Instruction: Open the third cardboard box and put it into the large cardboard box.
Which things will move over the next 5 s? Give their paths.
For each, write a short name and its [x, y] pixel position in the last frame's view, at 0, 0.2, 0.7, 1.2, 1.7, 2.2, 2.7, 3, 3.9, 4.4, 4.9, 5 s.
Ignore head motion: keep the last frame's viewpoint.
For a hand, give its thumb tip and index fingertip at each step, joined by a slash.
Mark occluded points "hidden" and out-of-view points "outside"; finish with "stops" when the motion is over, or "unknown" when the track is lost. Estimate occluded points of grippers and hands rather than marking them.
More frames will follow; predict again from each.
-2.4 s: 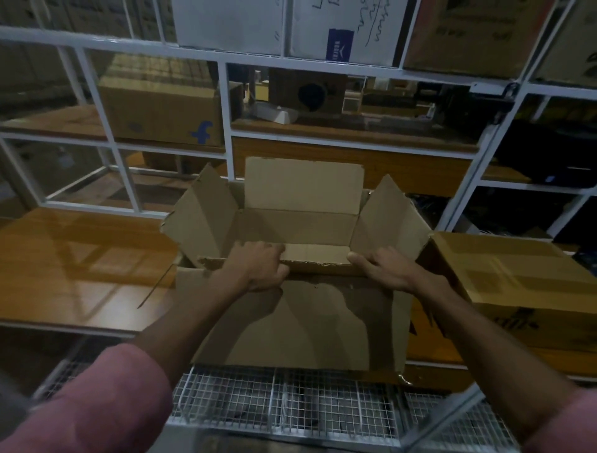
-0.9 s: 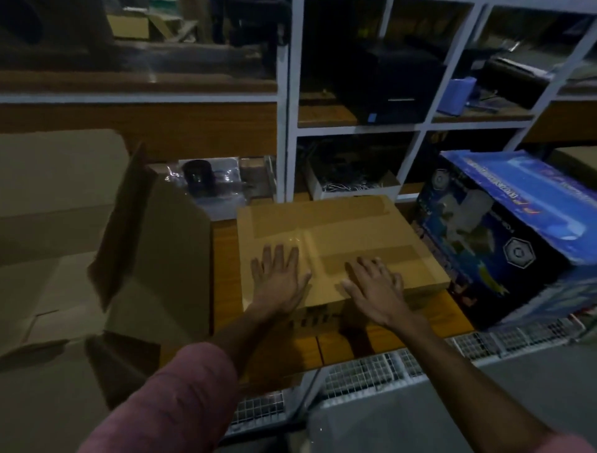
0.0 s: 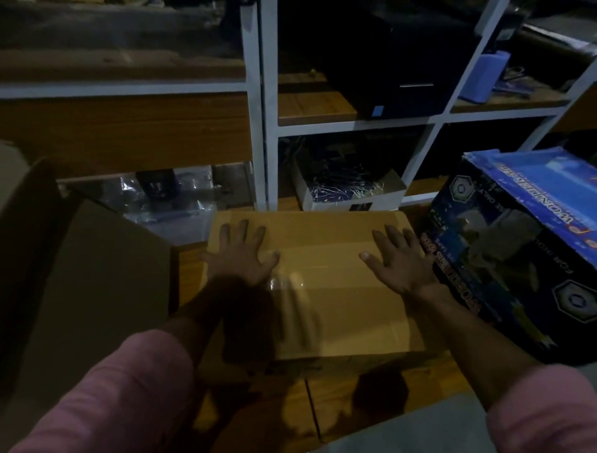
yellow-brown cardboard box: [317, 291] [317, 297] [326, 292] [338, 324] [353, 393] [349, 368] [345, 351] [349, 342] [353, 316] [322, 309] [315, 306] [314, 306]
left hand: [279, 251]/[260, 222] [278, 259]/[257, 231] [274, 291]/[245, 242] [270, 359]/[238, 298] [264, 378]/[224, 310] [268, 330]/[246, 304] [278, 315]/[246, 270] [276, 307]/[247, 264] [285, 351]/[259, 296] [269, 388]/[247, 339] [302, 376]/[285, 328] [297, 370]/[281, 327]
right hand: [364, 253]/[376, 230] [366, 264]/[378, 239] [390, 284]/[422, 233] [408, 344]/[446, 286] [469, 356]/[494, 297] [448, 311]/[452, 271] [428, 276]/[439, 241] [428, 264]/[440, 231] [432, 335]/[452, 259] [406, 378]/[412, 328] [389, 353]/[397, 321] [386, 353]/[395, 324]

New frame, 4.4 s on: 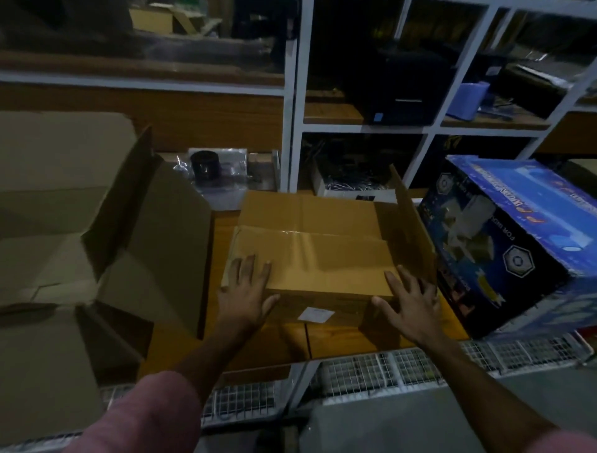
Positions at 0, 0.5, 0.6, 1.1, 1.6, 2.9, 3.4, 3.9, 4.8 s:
yellow-brown cardboard box: [322, 254] [316, 251] [315, 251] [305, 255] [298, 252] [327, 240] [332, 248] [334, 269] [325, 269]
left hand: [277, 293]/[265, 259] [301, 283]/[293, 255] [299, 279]/[290, 256] [315, 269]/[300, 250] [305, 266]/[294, 242] [326, 230]/[316, 211] [342, 226]/[337, 238] [331, 291]/[333, 286] [275, 258]/[261, 237]
right hand: [377, 298]/[388, 272] [366, 280]/[378, 267] [365, 280]/[376, 269] [344, 285]/[352, 270] [390, 263]/[397, 256] [344, 234]/[350, 224] [370, 228]/[370, 238] [344, 288]/[343, 283] [341, 297]/[341, 288]

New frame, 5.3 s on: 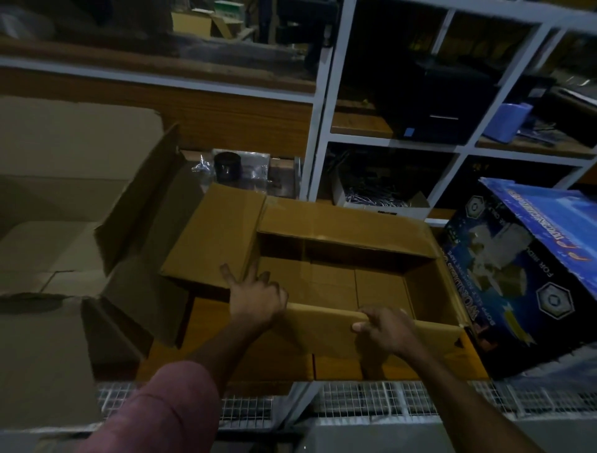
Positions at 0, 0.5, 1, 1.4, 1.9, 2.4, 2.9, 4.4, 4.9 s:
yellow-brown cardboard box: [338, 278] [341, 312] [336, 298] [331, 273] [329, 274] [342, 293] [346, 305] hidden hidden
left hand: [282, 288]/[271, 293] [280, 309]/[268, 305] [308, 275]/[306, 242] [315, 235]/[306, 198] [310, 247]/[303, 208] [315, 303]/[298, 283] [292, 363]/[267, 315] unknown
right hand: [353, 319]/[353, 317] [362, 321]/[356, 331] [334, 269]/[343, 241] [334, 222]/[344, 199] [335, 238]/[343, 216] [387, 325]/[388, 308] [424, 381]/[451, 344] unknown

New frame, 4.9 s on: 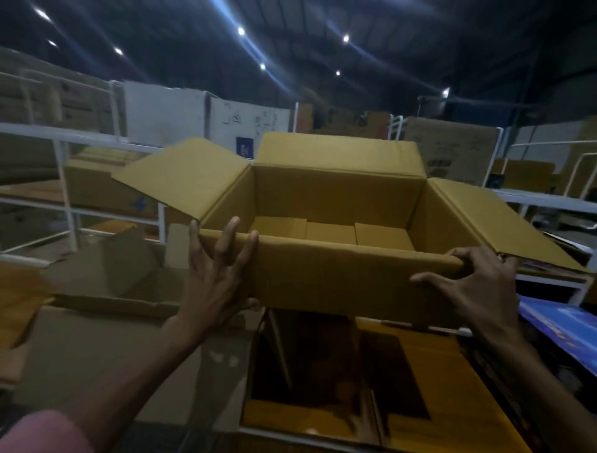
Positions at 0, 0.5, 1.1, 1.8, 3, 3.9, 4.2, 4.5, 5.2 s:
yellow-brown cardboard box: hidden [231, 218] [226, 250] [225, 271] [228, 292] [218, 295] [217, 294] [217, 285] [217, 285]

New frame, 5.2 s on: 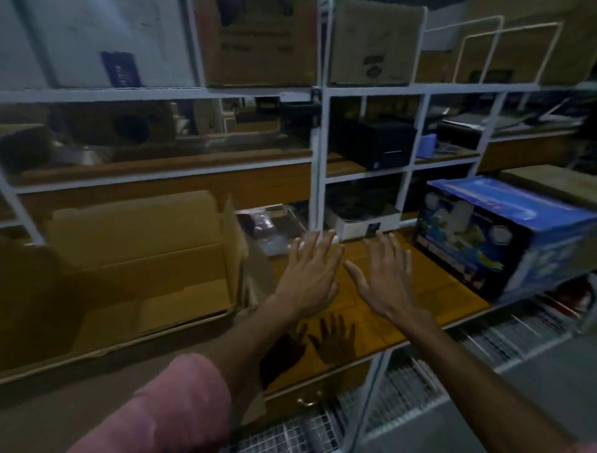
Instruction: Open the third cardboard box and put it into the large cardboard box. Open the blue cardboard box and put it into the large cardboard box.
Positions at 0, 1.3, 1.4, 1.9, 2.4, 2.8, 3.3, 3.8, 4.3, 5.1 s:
blue printed cardboard box: [499, 235] [499, 235] [490, 228] [473, 221] [439, 246] [432, 248] [400, 235] [387, 247] [399, 263] [372, 264]
left hand: [336, 282]/[340, 246] [488, 221]/[490, 205] [489, 223]/[494, 207] [462, 242]/[456, 237] [442, 241]/[438, 215] [439, 244]/[432, 228] [422, 268]/[412, 260] [427, 285]/[416, 276] [430, 259]/[412, 245] [410, 233]/[393, 234]
right hand: [349, 261]/[365, 242] [504, 222]/[517, 218] [503, 222]/[512, 223] [476, 248]/[476, 244] [473, 248]/[471, 243] [473, 248]/[468, 241] [465, 274]/[456, 257] [470, 306]/[458, 283] [463, 262]/[465, 253] [443, 230]/[445, 213]

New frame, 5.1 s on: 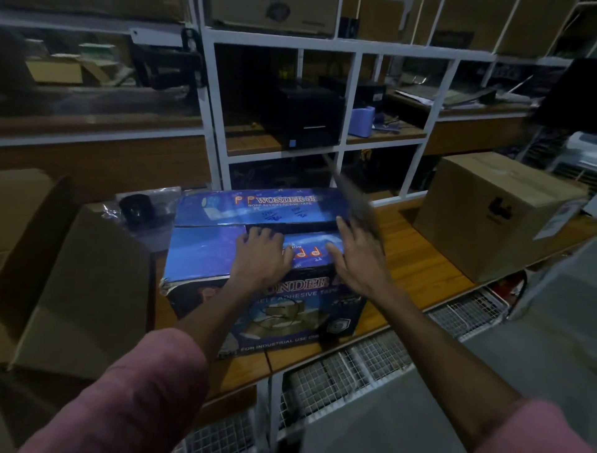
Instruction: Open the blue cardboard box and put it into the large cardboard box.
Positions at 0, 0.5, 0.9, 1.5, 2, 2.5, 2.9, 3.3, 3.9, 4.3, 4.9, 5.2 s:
blue printed cardboard box: [271, 269] [271, 263] [297, 258] [310, 253] [312, 257] [313, 275] [313, 280] [315, 271] [314, 269] [313, 267] [320, 265] [319, 273]
left hand: [288, 245]/[276, 241] [291, 247]/[279, 247] [318, 243]/[305, 243] [329, 240]/[318, 236] [318, 250]/[305, 259] [316, 265]/[305, 261] [306, 257]/[291, 247] [287, 223]/[270, 196] [277, 215]/[260, 197] [278, 211]/[268, 200] [290, 223]/[282, 223] [253, 219]/[250, 212]
right hand: [329, 243]/[340, 218] [368, 237]/[369, 242] [393, 240]/[396, 244] [336, 235]/[336, 237] [333, 238]/[341, 257] [333, 254]/[343, 273] [314, 261]/[313, 265] [302, 224]/[303, 186] [295, 218]/[293, 195] [298, 209]/[296, 194] [287, 265]/[304, 272] [284, 263]/[298, 269]

